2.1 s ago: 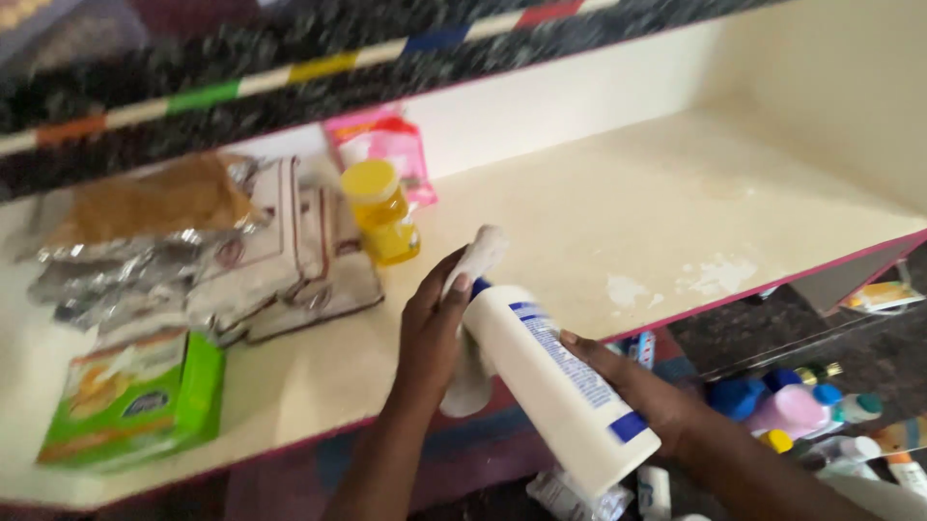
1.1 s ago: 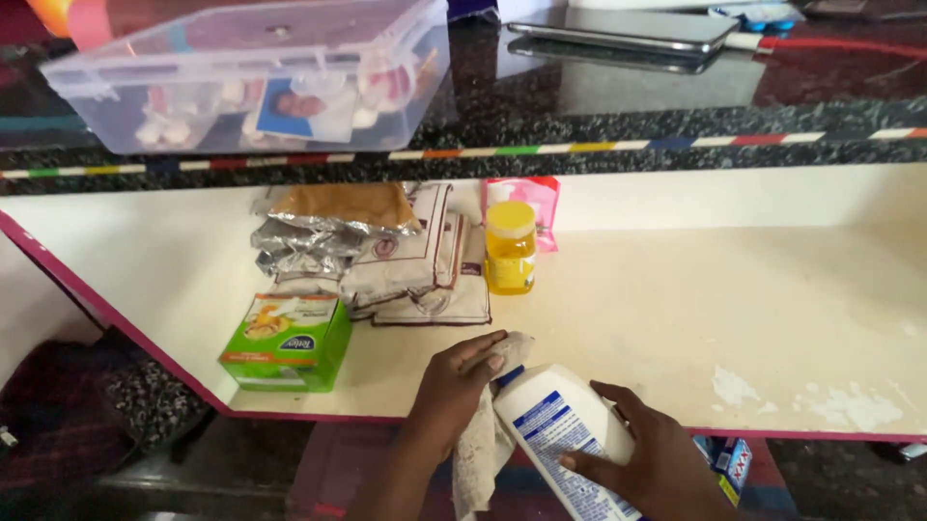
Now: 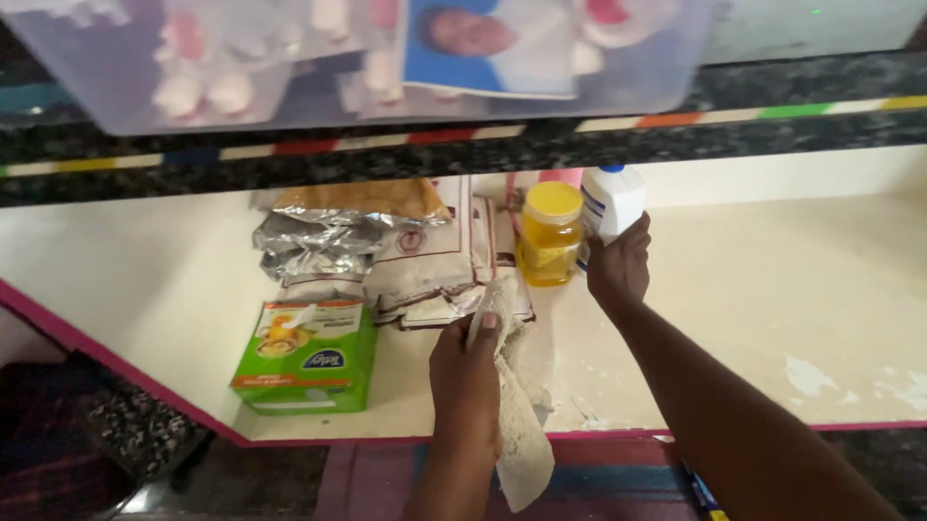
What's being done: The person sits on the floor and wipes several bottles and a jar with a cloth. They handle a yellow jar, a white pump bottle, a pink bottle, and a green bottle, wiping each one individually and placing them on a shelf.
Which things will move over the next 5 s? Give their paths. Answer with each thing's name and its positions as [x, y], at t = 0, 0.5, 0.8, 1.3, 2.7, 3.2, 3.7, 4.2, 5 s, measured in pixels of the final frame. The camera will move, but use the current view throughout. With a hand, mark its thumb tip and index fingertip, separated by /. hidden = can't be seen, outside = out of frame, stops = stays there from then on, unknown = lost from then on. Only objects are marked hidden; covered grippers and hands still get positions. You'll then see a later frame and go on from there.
off-white wiping cloth: [516, 405] [541, 415] [600, 433] [593, 423] [606, 382] [633, 425] outside [712, 354] [684, 357]
pink bottle with blue cap: outside outside outside outside [719, 374] [745, 369] [745, 369] [745, 369] [712, 334]
left hand: [490, 316]/[495, 312] [523, 322]/[526, 320] [603, 367]/[584, 339] [583, 387]/[587, 375] [571, 337]/[598, 325] [608, 390]/[635, 369] outside/[712, 435] [673, 324]/[663, 320] [649, 336]/[653, 304]
right hand: [593, 235]/[645, 215] [624, 316]/[639, 282] outside outside [703, 316]/[736, 291] [708, 402]/[717, 352] [741, 447]/[718, 416] [792, 290]/[811, 278] [658, 363]/[706, 299]

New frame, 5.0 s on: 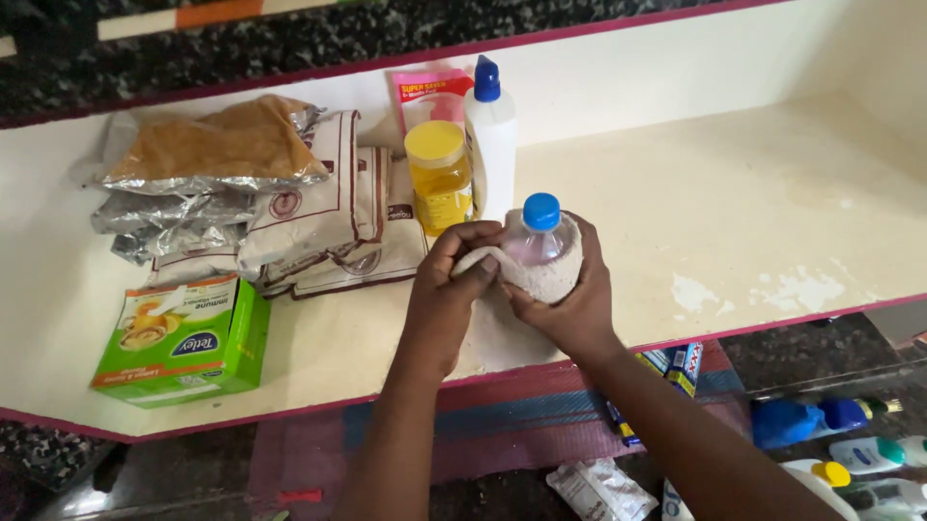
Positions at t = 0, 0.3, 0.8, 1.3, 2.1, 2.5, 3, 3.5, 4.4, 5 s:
off-white wiping cloth: [533, 281] [517, 362] [539, 293] [527, 358] [541, 343] [538, 349] [540, 345] [556, 349] [589, 361] [614, 361]
pink bottle with blue cap: [539, 253] [532, 270] [545, 274] [532, 269] [553, 265] [547, 267] [541, 258] [507, 264] [581, 300] [578, 275]
left hand: [497, 265]/[502, 232] [512, 290]/[504, 223] [502, 260]/[515, 238] [521, 282]/[506, 247] [514, 284]/[519, 257] [531, 294]/[520, 259] [525, 284]/[518, 254] [513, 290]/[492, 256] [559, 322]/[537, 273] [552, 320]/[531, 275]
right hand: [512, 290]/[552, 220] [507, 348]/[543, 279] [522, 277]/[553, 208] [514, 345]/[545, 278] [525, 311]/[550, 243] [534, 336]/[555, 269] [513, 307]/[549, 245] [537, 323]/[555, 247] [580, 392]/[565, 312] [599, 313]/[594, 273]

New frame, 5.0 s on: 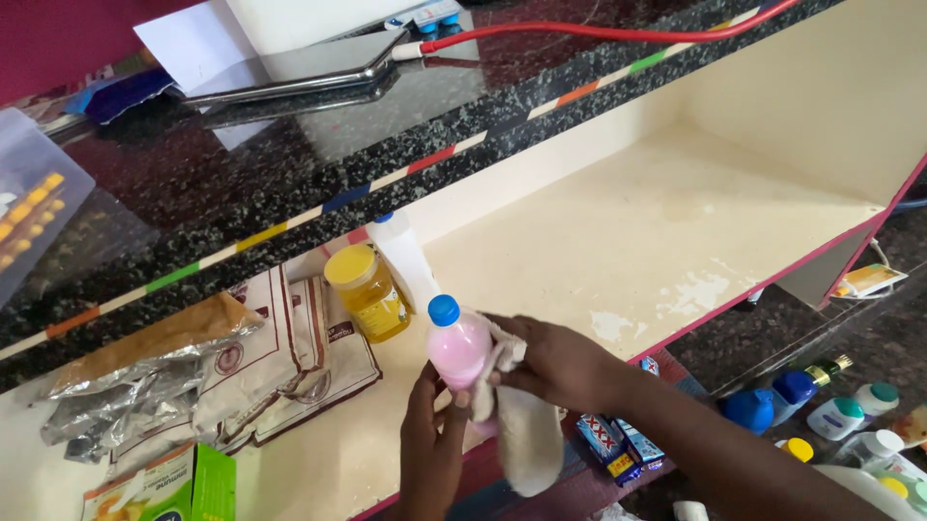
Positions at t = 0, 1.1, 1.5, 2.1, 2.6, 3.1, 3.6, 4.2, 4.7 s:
off-white wiping cloth: [521, 420] [486, 398] [475, 384] [470, 375] [488, 425] [432, 370] [427, 336] [469, 399] [441, 333]
pink bottle with blue cap: [462, 356] [455, 317] [466, 330] [462, 347] [470, 351] [437, 363] [432, 327] [456, 333] [430, 342]
left hand: [466, 396]/[443, 359] [421, 376]/[406, 372] [422, 329]/[400, 325] [412, 370]/[431, 331] [439, 407]/[436, 397] [403, 409]/[398, 335] [404, 344]/[390, 311] [430, 405]/[427, 374] [414, 347]/[380, 295]
right hand: [496, 380]/[484, 345] [485, 298]/[450, 296] [434, 338]/[437, 310] [438, 378]/[456, 325] [468, 426]/[484, 378] [460, 330]/[437, 305] [460, 303]/[445, 323] [506, 342]/[477, 350] [459, 295]/[430, 286]

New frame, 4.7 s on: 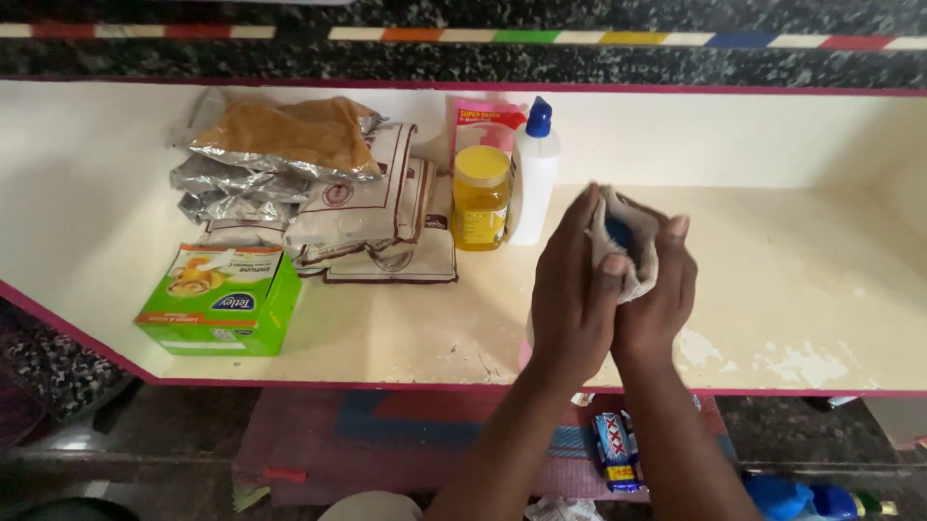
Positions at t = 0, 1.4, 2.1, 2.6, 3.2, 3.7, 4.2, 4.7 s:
off-white wiping cloth: [626, 260] [596, 273] [601, 281] [561, 340] [585, 306] [590, 297] [580, 315] [588, 325]
pink bottle with blue cap: [608, 263] [598, 260] [600, 268] [572, 284] [588, 277] [592, 274] [578, 275] [588, 284]
left hand: [615, 256]/[587, 192] [578, 250]/[581, 209] [567, 247]/[579, 216] [526, 312]/[546, 304] [535, 274]/[560, 258] [553, 272]/[569, 249] [537, 292]/[550, 269] [536, 286]/[559, 262]
right hand: [666, 232]/[617, 213] [636, 237]/[599, 247] [646, 236]/[606, 236] [611, 317]/[577, 304] [626, 270]/[598, 260] [635, 269]/[604, 266] [612, 291]/[605, 271] [631, 307]/[593, 293]

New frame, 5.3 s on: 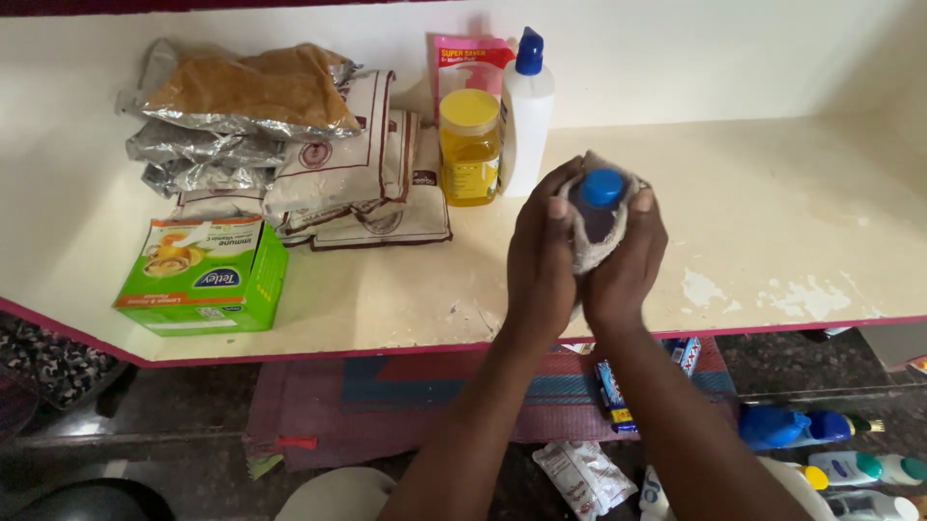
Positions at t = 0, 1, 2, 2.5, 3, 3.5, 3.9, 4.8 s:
off-white wiping cloth: [594, 249] [557, 331] [517, 314] [526, 309] [579, 308] [533, 339] [586, 269] [568, 308]
pink bottle with blue cap: [595, 224] [562, 236] [466, 234] [505, 237] [583, 242] [528, 218] [589, 240] [567, 234]
left hand: [554, 202]/[574, 170] [554, 263]/[535, 244] [485, 219]/[448, 206] [495, 231]/[476, 193] [530, 266]/[541, 237] [526, 248]/[509, 209] [554, 248]/[562, 216] [556, 259]/[544, 216]
right hand: [652, 201]/[604, 184] [570, 309]/[577, 251] [498, 324]/[526, 246] [499, 307]/[540, 226] [565, 266]/[619, 209] [516, 307]/[558, 241] [574, 241]/[629, 171] [573, 258]/[598, 197]

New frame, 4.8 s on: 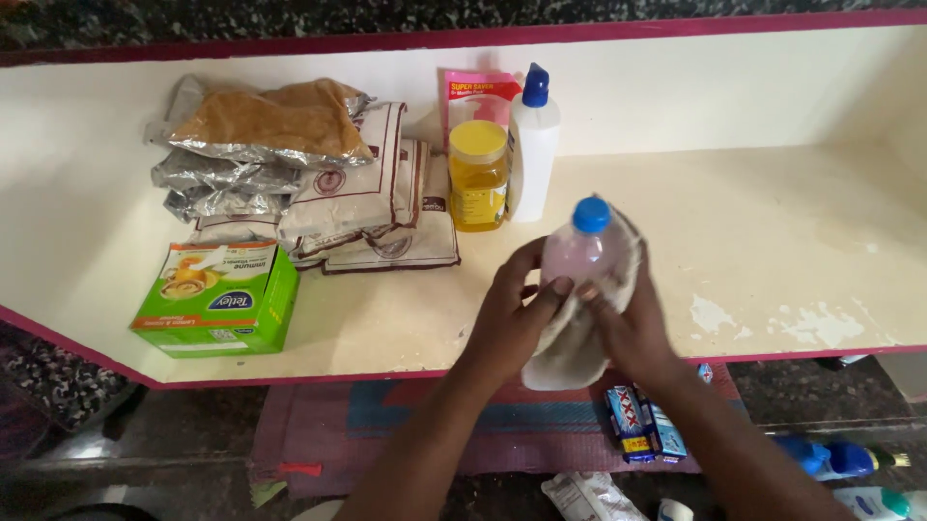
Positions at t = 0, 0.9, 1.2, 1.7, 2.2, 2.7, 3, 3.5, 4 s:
off-white wiping cloth: [579, 333] [553, 364] [610, 294] [544, 363] [597, 306] [547, 346] [567, 337] [547, 371] [552, 365]
pink bottle with blue cap: [578, 260] [540, 260] [585, 273] [521, 262] [589, 273] [549, 264] [565, 250] [559, 255] [564, 239]
left hand: [567, 285]/[555, 243] [555, 291]/[520, 234] [572, 289]/[564, 241] [539, 276]/[501, 232] [561, 282]/[559, 238] [563, 289]/[528, 233] [554, 280]/[537, 233] [574, 293]/[542, 227] [534, 291]/[521, 247]
right hand: [584, 284]/[607, 224] [546, 329]/[560, 273] [613, 255]/[621, 193] [524, 354]/[552, 283] [596, 271]/[627, 192] [530, 348]/[563, 294] [576, 283]/[593, 230] [533, 321]/[570, 265] [547, 316]/[568, 278]

